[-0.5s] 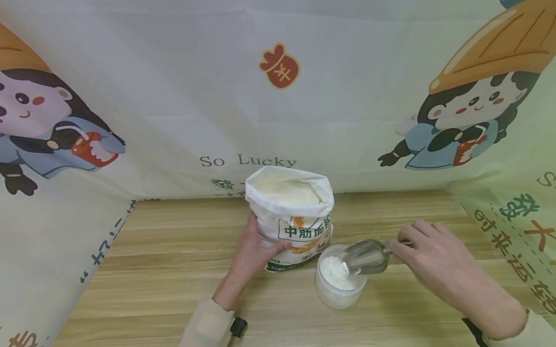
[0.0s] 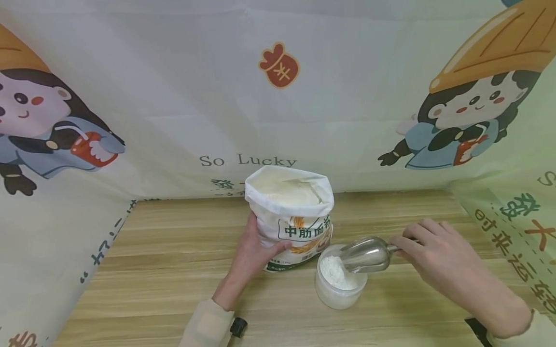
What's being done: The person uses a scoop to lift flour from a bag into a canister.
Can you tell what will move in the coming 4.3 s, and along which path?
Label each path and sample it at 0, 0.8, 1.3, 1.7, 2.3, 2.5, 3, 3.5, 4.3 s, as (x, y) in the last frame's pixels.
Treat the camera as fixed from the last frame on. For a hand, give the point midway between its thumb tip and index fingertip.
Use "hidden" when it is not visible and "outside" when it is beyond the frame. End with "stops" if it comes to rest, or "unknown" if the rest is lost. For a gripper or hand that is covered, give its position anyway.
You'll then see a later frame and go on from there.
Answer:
metal flour scoop: (371, 254) (374, 232) (366, 209) (355, 194) (339, 183) (337, 185) (332, 181) (325, 188) (314, 199)
right hand: (379, 243) (384, 229) (377, 209) (367, 197) (352, 183) (350, 183) (345, 177) (336, 184) (322, 194)

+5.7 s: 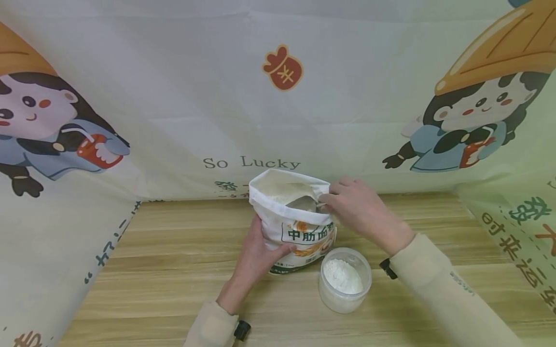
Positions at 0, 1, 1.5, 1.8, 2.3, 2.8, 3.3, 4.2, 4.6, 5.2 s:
metal flour scoop: (305, 204) (300, 205) (297, 199) (302, 195) (314, 189) (329, 190) (340, 194) (365, 211) (376, 223) (386, 243)
right hand: (312, 206) (305, 207) (308, 199) (313, 196) (326, 194) (339, 194) (351, 199) (376, 214) (384, 224) (393, 240)

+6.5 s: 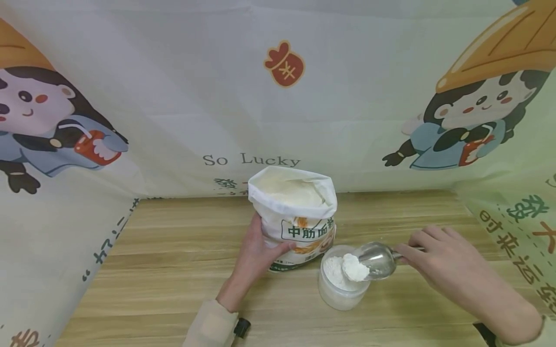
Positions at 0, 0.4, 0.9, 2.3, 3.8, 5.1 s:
metal flour scoop: (376, 260) (375, 261) (377, 254) (330, 193) (322, 200) (309, 194)
right hand: (383, 251) (380, 247) (385, 245) (345, 200) (342, 207) (322, 201)

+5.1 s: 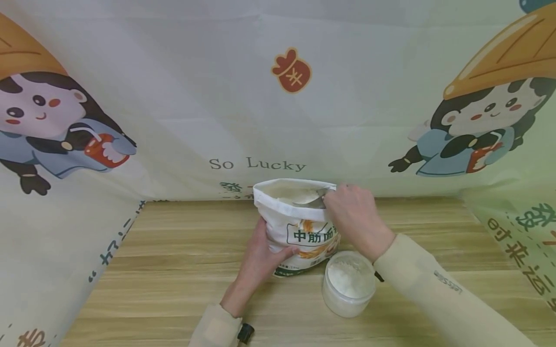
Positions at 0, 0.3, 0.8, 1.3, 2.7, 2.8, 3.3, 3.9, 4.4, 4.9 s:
metal flour scoop: (314, 199) (311, 198) (310, 198) (311, 198) (322, 191) (323, 192) (333, 197) (341, 206) (353, 219) (363, 234)
right hand: (327, 205) (323, 205) (316, 202) (319, 202) (336, 197) (338, 198) (346, 203) (355, 213) (366, 224) (376, 236)

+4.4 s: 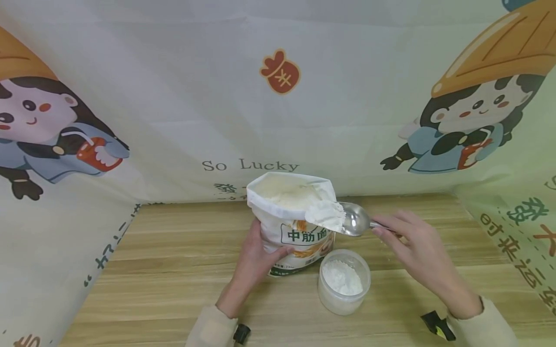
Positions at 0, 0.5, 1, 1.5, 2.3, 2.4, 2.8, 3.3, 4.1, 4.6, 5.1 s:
metal flour scoop: (346, 218) (356, 232) (369, 243) (379, 256) (379, 267) (380, 268) (380, 268) (380, 267) (377, 265) (376, 262) (380, 253)
right hand: (359, 222) (369, 234) (380, 242) (389, 254) (386, 259) (385, 259) (386, 257) (388, 257) (383, 257) (384, 255) (391, 251)

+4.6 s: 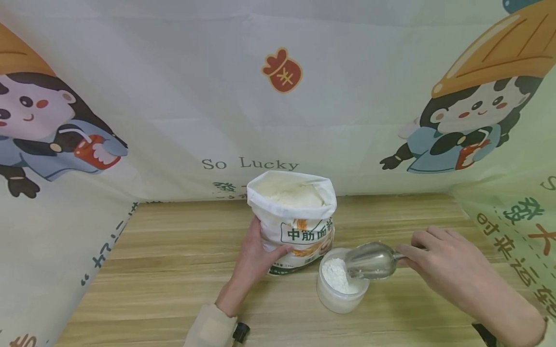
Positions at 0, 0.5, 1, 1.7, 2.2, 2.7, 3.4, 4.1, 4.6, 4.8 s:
metal flour scoop: (376, 260) (379, 252) (381, 235) (366, 198) (340, 192) (334, 191) (325, 196) (319, 198) stops
right hand: (384, 254) (390, 250) (390, 235) (379, 203) (354, 192) (346, 190) (338, 194) (333, 195) (328, 192) (325, 194)

